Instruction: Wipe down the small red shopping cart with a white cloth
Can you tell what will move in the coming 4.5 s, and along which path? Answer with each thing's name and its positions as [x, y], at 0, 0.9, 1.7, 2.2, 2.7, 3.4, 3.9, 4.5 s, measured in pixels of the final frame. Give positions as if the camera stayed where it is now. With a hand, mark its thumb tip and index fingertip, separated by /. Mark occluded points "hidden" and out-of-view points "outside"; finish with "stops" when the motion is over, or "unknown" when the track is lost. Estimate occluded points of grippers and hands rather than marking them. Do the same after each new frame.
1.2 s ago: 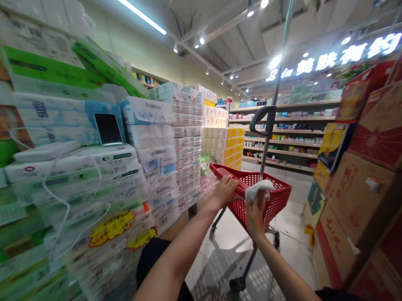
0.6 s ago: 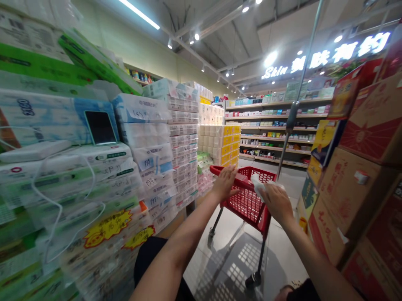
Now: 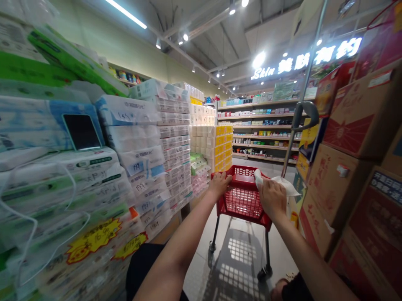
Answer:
small red shopping cart: [244, 194] [245, 195] [245, 195] [244, 197] [245, 193] [242, 192] [238, 188] [233, 189]
white cloth: [271, 183] [272, 178] [268, 177] [244, 179] [282, 177] [247, 179] stops
left hand: [233, 186]/[230, 179] [232, 186]/[235, 183] [233, 192]/[237, 183] [231, 189]/[235, 183] [232, 191]/[228, 184] [238, 190]/[231, 182] [244, 189]/[242, 184] [239, 191]/[240, 183]
right hand: [261, 184]/[263, 179] [274, 183]/[272, 179] [272, 180]/[269, 179] [244, 184]/[240, 176] [293, 186]/[288, 177] [252, 189]/[247, 176] [249, 187]/[246, 177] [243, 192]/[237, 180]

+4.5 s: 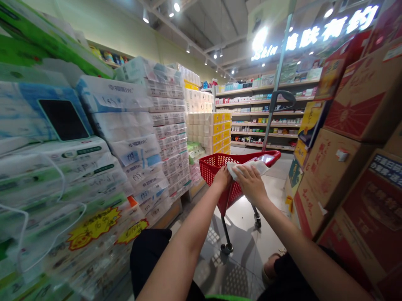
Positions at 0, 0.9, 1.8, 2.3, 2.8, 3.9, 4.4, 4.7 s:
small red shopping cart: [231, 177] [230, 184] [233, 185] [238, 183] [238, 185] [234, 184] [229, 185] [234, 188]
white cloth: [246, 169] [275, 169] [255, 176] [235, 192] [243, 201] [235, 213] [233, 215] [216, 210]
left hand: [237, 179]/[238, 171] [223, 190]/[225, 177] [213, 210]/[213, 196] [221, 218]/[217, 205] [225, 219]/[224, 209] [225, 218]/[222, 210] [214, 201]/[211, 207] [208, 192]/[206, 196]
right hand: [240, 179]/[235, 168] [259, 176]/[256, 170] [239, 184]/[238, 180] [232, 201]/[227, 191] [233, 219]/[228, 204] [230, 211]/[233, 210] [234, 217]/[238, 217] [219, 207]/[220, 207]

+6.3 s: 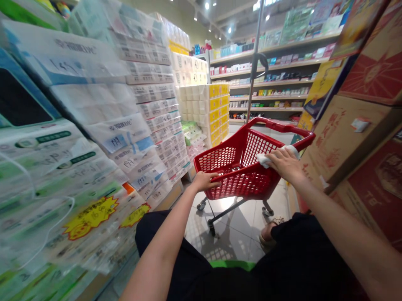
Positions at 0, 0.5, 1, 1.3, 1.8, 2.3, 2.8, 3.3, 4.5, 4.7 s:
small red shopping cart: [246, 166] [244, 161] [242, 156] [242, 157] [237, 155] [239, 156] [236, 153] [235, 153] [234, 155] [237, 153]
white cloth: [274, 156] [235, 167] [266, 151] [260, 153] [256, 151] [256, 151] [246, 153] [223, 163] [244, 158] [216, 166]
left hand: [221, 184]/[218, 178] [219, 177]/[213, 173] [221, 171]/[215, 169] [220, 170]/[215, 168] [218, 168]/[212, 167] [220, 168]/[212, 167] [218, 168]/[214, 167] [217, 170]/[214, 168] [216, 174]/[210, 172] [215, 174]/[211, 170]
right hand: [267, 162]/[265, 156] [233, 169]/[235, 167] [264, 153]/[265, 151] [255, 156]/[258, 153] [251, 154]/[254, 152] [252, 153]/[255, 151] [240, 154]/[246, 156] [223, 164]/[226, 164] [240, 161]/[243, 158] [216, 170]/[216, 164]

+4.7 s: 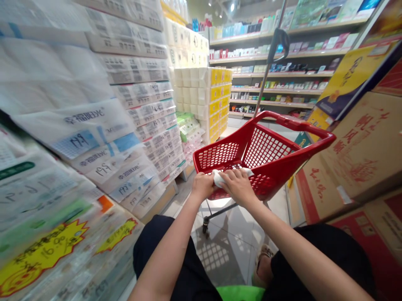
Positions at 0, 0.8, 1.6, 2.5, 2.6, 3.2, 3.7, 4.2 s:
small red shopping cart: [250, 161] [245, 156] [246, 156] [242, 155] [241, 155] [234, 155] stops
white cloth: [223, 176] [256, 159] [249, 171] [243, 182] [241, 182] [243, 180] [242, 182] [234, 182]
left hand: [220, 185]/[215, 180] [220, 182]/[215, 179] [224, 187]/[219, 178] [224, 184]/[222, 178] [225, 184]/[223, 179] [221, 185]/[220, 180] [221, 182]/[220, 177] [222, 184]/[221, 181]
right hand: [224, 182]/[223, 173] [249, 162]/[250, 160] [245, 173]/[244, 171] [237, 185]/[241, 186] [236, 184]/[240, 186] [244, 187]/[243, 182] [241, 185]/[242, 183] [237, 185]/[239, 185]

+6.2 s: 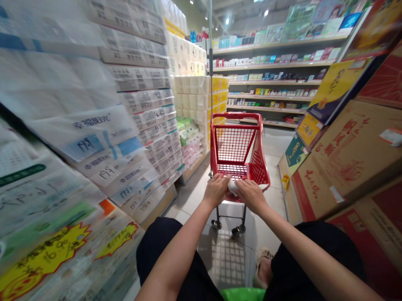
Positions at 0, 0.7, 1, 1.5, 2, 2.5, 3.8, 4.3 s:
small red shopping cart: [237, 157] [235, 159] [232, 159] [230, 163] [227, 162] [223, 162] [227, 162] [226, 162]
white cloth: [234, 187] [239, 194] [237, 194] [269, 187] [258, 177] [254, 175] [270, 179] [235, 167]
left hand: [231, 191]/[233, 177] [238, 199]/[236, 182] [236, 200]/[237, 183] [224, 181]/[232, 168] [230, 182]/[238, 167] [217, 177]/[225, 161] stops
right hand: [233, 189]/[236, 187] [235, 196]/[239, 196] [235, 197]/[241, 198] [260, 194]/[259, 189] [246, 177]/[249, 176] [260, 181]/[259, 177] [280, 190]/[275, 180] [237, 183]/[232, 172]

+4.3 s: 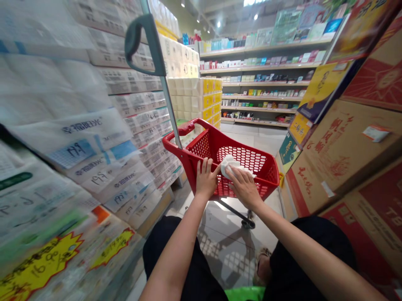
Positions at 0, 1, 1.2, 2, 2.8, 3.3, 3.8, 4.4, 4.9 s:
small red shopping cart: [222, 162] [222, 164] [224, 164] [222, 162] [224, 162] [222, 162] [220, 162] [214, 162] [220, 162]
white cloth: [231, 167] [266, 184] [265, 184] [238, 175] [240, 175] [244, 178] [253, 184] [241, 192] [252, 189]
left hand: [216, 177]/[222, 163] [215, 177]/[222, 164] [217, 178]/[224, 164] [211, 175]/[215, 160] [213, 175]/[216, 157] [210, 176]/[216, 162] [210, 175]/[213, 157] [228, 190]/[230, 183] [228, 179]/[228, 180]
right hand: [233, 183]/[229, 172] [266, 187]/[266, 181] [265, 184]/[265, 180] [240, 177]/[240, 171] [216, 169]/[218, 167] [246, 179]/[250, 180] [254, 187]/[257, 188] [245, 197]/[244, 192] [258, 190]/[255, 185]

